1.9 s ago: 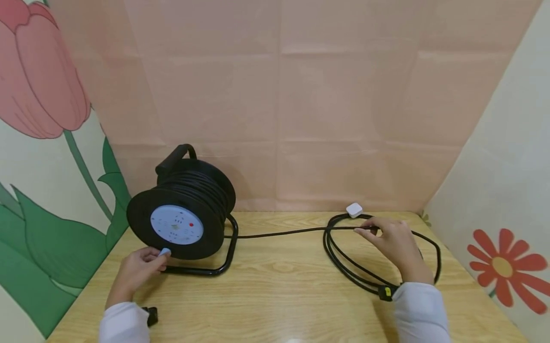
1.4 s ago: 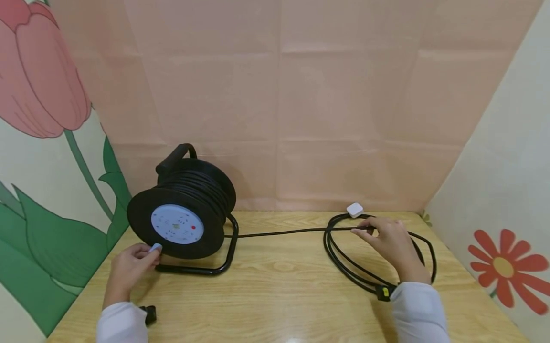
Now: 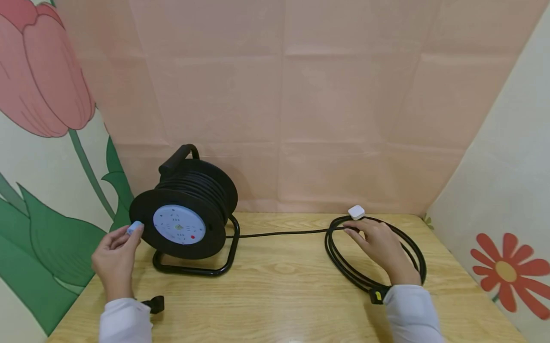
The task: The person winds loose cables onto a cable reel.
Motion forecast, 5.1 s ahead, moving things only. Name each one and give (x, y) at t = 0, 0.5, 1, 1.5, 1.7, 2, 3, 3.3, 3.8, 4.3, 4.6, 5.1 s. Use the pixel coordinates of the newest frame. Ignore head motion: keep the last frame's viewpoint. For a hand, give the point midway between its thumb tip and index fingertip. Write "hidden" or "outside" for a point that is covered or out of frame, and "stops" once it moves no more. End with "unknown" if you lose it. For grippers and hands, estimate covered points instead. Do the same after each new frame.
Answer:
black cable with white plug: (343, 230) (345, 227) (342, 227) (341, 228) (342, 229) (340, 228) (330, 231) (326, 234) (332, 224) (332, 225) (330, 226) (329, 233)
left hand: (150, 227) (147, 217) (146, 213) (145, 210) (144, 208) (147, 206) (156, 202) (162, 201) (175, 200) (187, 200) (193, 201) (209, 207)
right hand: (359, 229) (365, 229) (362, 230) (361, 233) (361, 232) (359, 233) (344, 235) (337, 238) (328, 241) (320, 242) (316, 243) (307, 248)

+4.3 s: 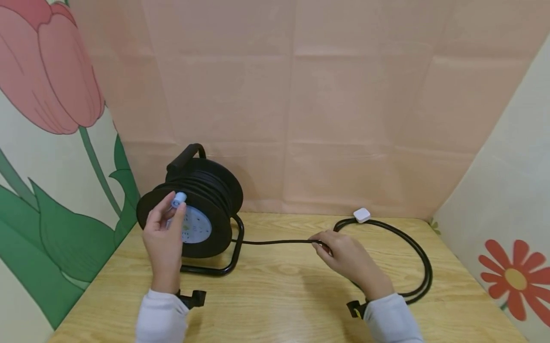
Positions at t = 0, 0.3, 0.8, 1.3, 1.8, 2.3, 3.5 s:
black cable with white plug: (338, 227) (336, 228) (335, 235) (333, 244) (333, 245) (334, 248) hidden
left hand: (193, 199) (199, 200) (215, 207) (225, 211) (234, 221) (239, 236) unknown
right hand: (325, 244) (321, 245) (313, 250) (303, 254) (292, 253) (278, 254) unknown

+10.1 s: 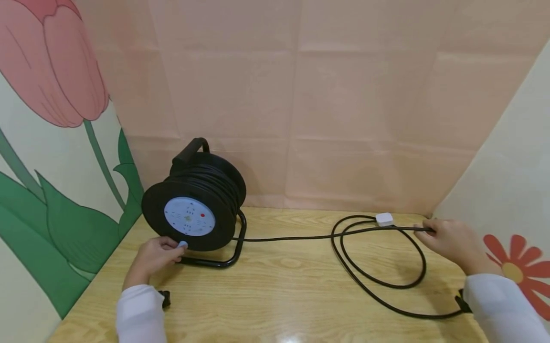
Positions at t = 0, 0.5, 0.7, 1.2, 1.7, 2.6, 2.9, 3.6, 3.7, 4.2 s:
black cable with white plug: (370, 230) (370, 232) (370, 230) (369, 228) (366, 230) (364, 232) (363, 231) (356, 233) (356, 233) (346, 230)
left hand: (195, 250) (187, 246) (185, 244) (177, 237) (171, 232) (164, 217) (162, 213) (159, 204) (159, 203) (161, 198)
right hand: (432, 234) (424, 241) (421, 239) (415, 238) (409, 240) (395, 239) (391, 238) (377, 240) (376, 240) (366, 237)

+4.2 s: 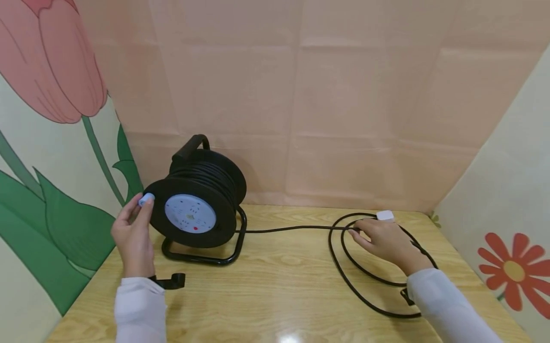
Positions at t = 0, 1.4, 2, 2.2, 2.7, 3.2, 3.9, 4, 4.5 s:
black cable with white plug: (348, 229) (331, 233) (331, 237) (331, 239) (332, 247) (354, 224) (352, 227) stops
left hand: (161, 196) (178, 188) (189, 187) (192, 187) (199, 186) (211, 190) (224, 198) (226, 198) (236, 208)
right hand: (368, 235) (343, 228) (332, 226) (331, 226) (326, 225) (317, 225) (304, 228) (302, 228) (291, 231)

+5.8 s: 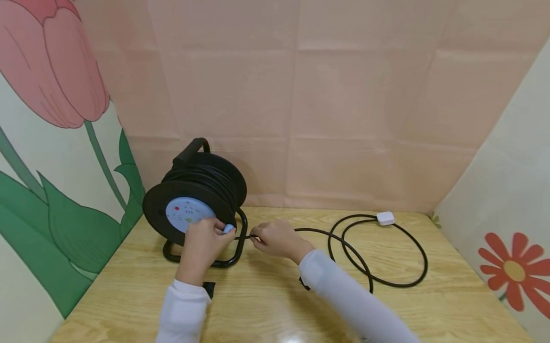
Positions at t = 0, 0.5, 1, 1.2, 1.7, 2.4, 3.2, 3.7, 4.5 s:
black cable with white plug: (342, 241) (343, 248) (331, 250) (331, 252) (333, 254) (341, 221) (346, 229) (342, 233) hidden
left hand: (244, 231) (242, 238) (240, 242) (238, 243) (236, 247) (234, 246) (230, 248) (222, 254) unknown
right hand: (267, 238) (260, 239) (254, 240) (253, 242) (259, 243) (322, 238) (377, 238) (370, 240) unknown

